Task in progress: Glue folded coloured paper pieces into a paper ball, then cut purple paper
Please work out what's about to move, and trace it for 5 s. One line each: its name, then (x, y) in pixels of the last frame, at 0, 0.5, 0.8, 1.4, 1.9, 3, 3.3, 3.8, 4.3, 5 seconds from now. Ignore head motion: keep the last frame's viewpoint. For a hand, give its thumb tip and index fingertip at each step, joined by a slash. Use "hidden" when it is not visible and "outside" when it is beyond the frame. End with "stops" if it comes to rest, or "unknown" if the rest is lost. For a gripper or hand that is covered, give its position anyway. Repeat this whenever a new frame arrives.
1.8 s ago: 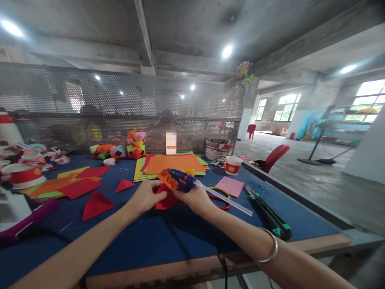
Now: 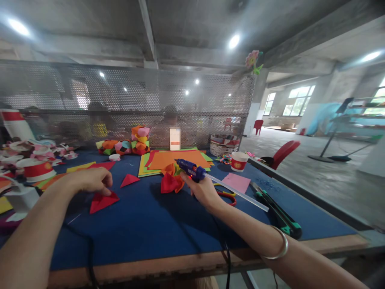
folded red paper piece: (103, 201) (143, 195) (143, 195) (143, 195) (146, 193) hidden hidden hidden hidden hidden
folded red paper piece: (129, 181) (132, 180) (133, 179) (136, 172) (144, 182) (169, 188) (168, 189) (167, 190) (172, 189) (171, 191)
left hand: (109, 189)/(106, 187) (138, 176)/(137, 174) (128, 185)/(138, 179) (145, 166)/(144, 168) (149, 186)/(147, 187) (172, 185)/(173, 174) (174, 186)/(173, 183) (175, 187)/(172, 179) (174, 192)/(176, 190) (178, 186)/(174, 180)
right hand: (180, 173)/(180, 176) (179, 173)/(179, 175) (179, 174)/(179, 176) (180, 174)/(178, 175) (179, 174)/(181, 181) (176, 185)/(179, 184) (175, 184)/(180, 184) (173, 186)/(176, 186) (177, 187)/(180, 185) (179, 187)/(180, 185)

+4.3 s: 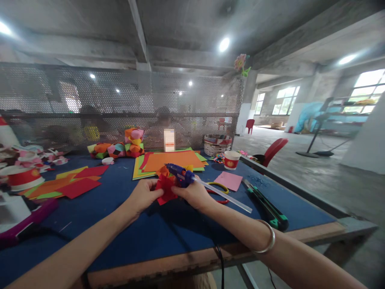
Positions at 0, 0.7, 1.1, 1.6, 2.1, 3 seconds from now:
left hand: (169, 193)/(170, 191) (172, 187)/(169, 181) (174, 188)/(171, 184) (171, 192)/(170, 189) (174, 187)/(172, 188) (171, 183)/(168, 183)

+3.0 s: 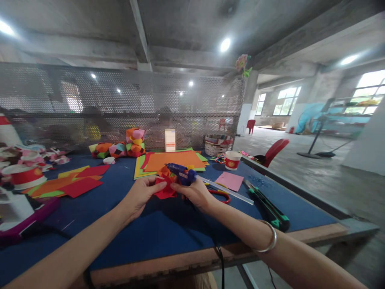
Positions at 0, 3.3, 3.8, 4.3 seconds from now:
left hand: (172, 183)/(169, 182) (165, 181)/(160, 181) (162, 179)/(159, 177) (161, 177)/(157, 174)

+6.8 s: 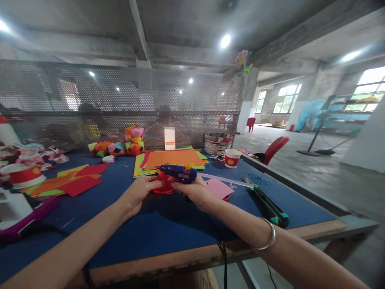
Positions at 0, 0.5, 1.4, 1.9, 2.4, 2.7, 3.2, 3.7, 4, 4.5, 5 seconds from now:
left hand: (170, 184)/(169, 180) (170, 184)/(170, 181) (170, 187)/(170, 186) (174, 183)/(170, 184) (173, 185)/(169, 186) (174, 189)/(170, 184) (170, 181)/(166, 184) (163, 176)/(163, 177) (163, 179)/(164, 180) (161, 182)/(168, 181) (163, 179)/(165, 177)
right hand: (171, 184)/(168, 181) (172, 186)/(168, 184) (170, 182)/(168, 182) (171, 182)/(168, 180) (169, 182)/(166, 179) (171, 181)/(168, 179) (168, 176)/(167, 174) (162, 186)/(166, 174) (174, 184)/(174, 182) (169, 187)/(173, 183) (173, 185)/(174, 183)

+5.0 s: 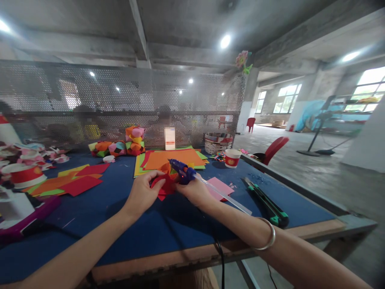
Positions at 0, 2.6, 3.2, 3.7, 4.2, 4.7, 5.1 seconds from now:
blue hot glue gun: (183, 171) (178, 178) (181, 176) (183, 172) (180, 174) (178, 178) (178, 177)
red, orange and yellow partial paper ball: (167, 181) (161, 180) (160, 179) (165, 188) stops
left hand: (164, 179)/(166, 177) (162, 175)/(158, 178) (160, 173)/(155, 175) (173, 189)/(171, 189) (171, 189)/(169, 190) (170, 193)/(170, 192) (169, 193)/(170, 191)
right hand: (174, 185)/(174, 183) (168, 184)/(172, 188) (170, 180)/(171, 182) (168, 181)/(172, 181) (166, 187)/(170, 185) (169, 185)/(170, 185) (167, 185)/(166, 184)

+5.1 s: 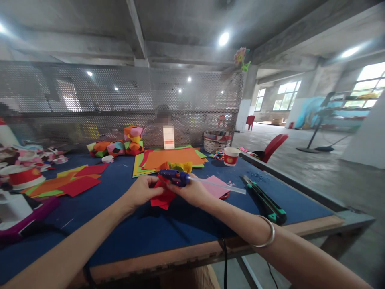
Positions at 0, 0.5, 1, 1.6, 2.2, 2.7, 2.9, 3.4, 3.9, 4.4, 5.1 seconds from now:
blue hot glue gun: (176, 177) (181, 171) (181, 171) (181, 171) (181, 171) (181, 171) (182, 170) (180, 172) (181, 171) (181, 171) (182, 168)
red, orange and yellow partial paper ball: (164, 189) (162, 183) (161, 182) (161, 182) (161, 182) (160, 181) (161, 179) (160, 181) (163, 179) (166, 179) (162, 178)
left hand: (168, 192)/(168, 190) (165, 183)/(164, 182) (163, 182)/(161, 181) (164, 181)/(162, 180) (162, 181)/(161, 179) (163, 180)/(160, 178) (163, 178)/(161, 176) (167, 181)/(162, 174) (167, 177)/(159, 177) (167, 181)/(165, 178) (163, 176)/(160, 176)
right hand: (166, 185)/(165, 183) (168, 175)/(169, 178) (167, 176)/(168, 178) (167, 177)/(169, 180) (168, 177)/(168, 179) (168, 176)/(168, 178) (168, 175)/(168, 175) (163, 181)/(165, 177) unknown

